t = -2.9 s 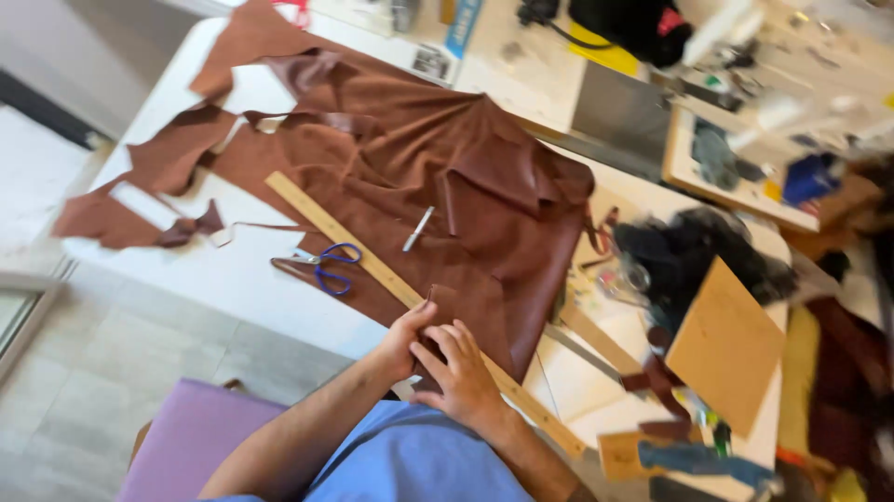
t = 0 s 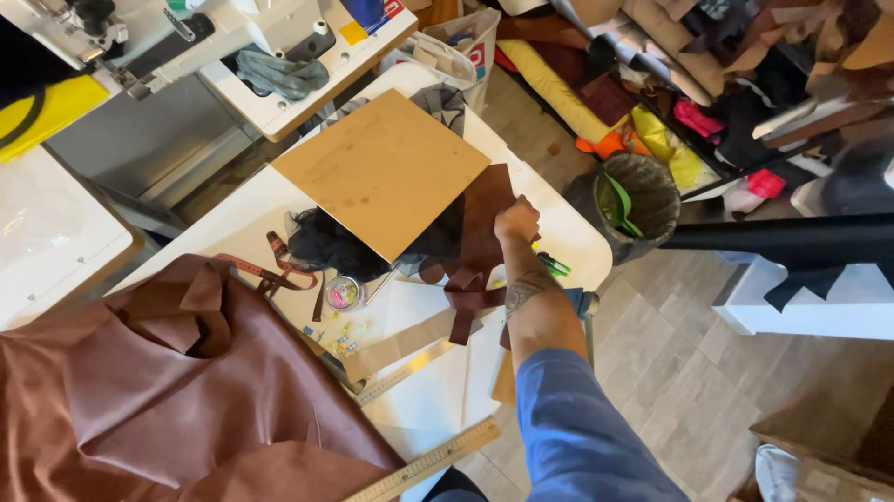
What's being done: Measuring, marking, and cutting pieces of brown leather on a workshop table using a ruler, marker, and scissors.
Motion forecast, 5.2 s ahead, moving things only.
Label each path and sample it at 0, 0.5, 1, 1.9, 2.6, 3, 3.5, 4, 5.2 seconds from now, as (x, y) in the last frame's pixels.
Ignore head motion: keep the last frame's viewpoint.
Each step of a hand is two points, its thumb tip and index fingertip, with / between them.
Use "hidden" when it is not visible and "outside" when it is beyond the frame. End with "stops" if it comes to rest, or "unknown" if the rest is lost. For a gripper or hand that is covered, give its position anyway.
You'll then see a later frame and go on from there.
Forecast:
rectangular brown leather piece: (485, 216) (485, 219) (535, 159) outside outside outside outside stops
right hand: (508, 210)/(518, 204) (498, 202)/(506, 194) (519, 152)/(536, 112) outside outside outside outside outside outside

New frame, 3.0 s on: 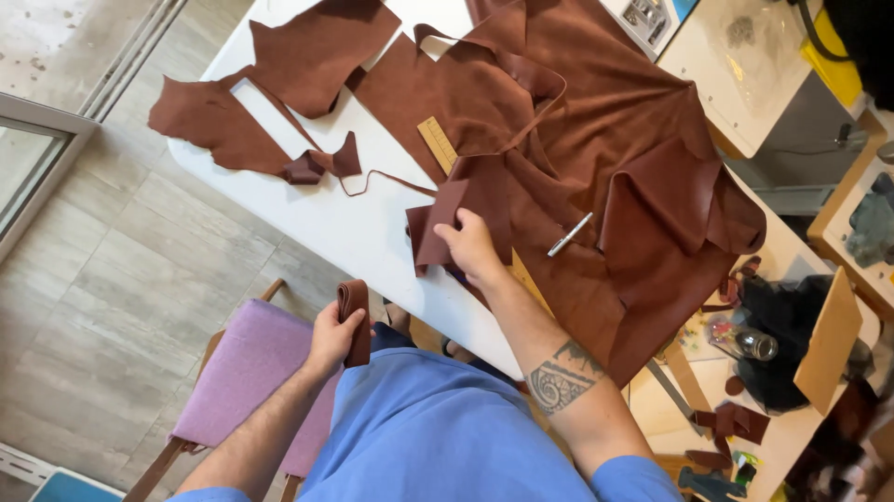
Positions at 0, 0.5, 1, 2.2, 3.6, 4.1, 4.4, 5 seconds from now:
folded brown leather strap: (355, 321) (344, 332) (349, 329) (295, 304) (365, 204) (383, 241) (489, 295) (641, 415)
rectangular brown leather piece: (434, 230) (346, 197) (346, 197) (346, 197) (346, 197) (432, 223) (522, 307) (677, 434)
brown leather panel: (485, 192) (485, 192) (472, 216) (334, 192) (313, 165) (351, 239) (455, 297) (614, 401)
left hand: (365, 310)/(363, 311) (356, 318)/(354, 319) (353, 315)/(350, 315) (285, 289)/(284, 287) (353, 204)/(371, 174) (393, 245)/(393, 222) (513, 306)/(505, 277) (688, 435)/(684, 407)
right hand: (438, 227)/(444, 215) (414, 227)/(424, 229) (503, 247)/(509, 246) (408, 184)/(414, 185) (497, 355)/(501, 351) (501, 359)/(504, 350) (512, 379)/(516, 373) (708, 472)/(695, 437)

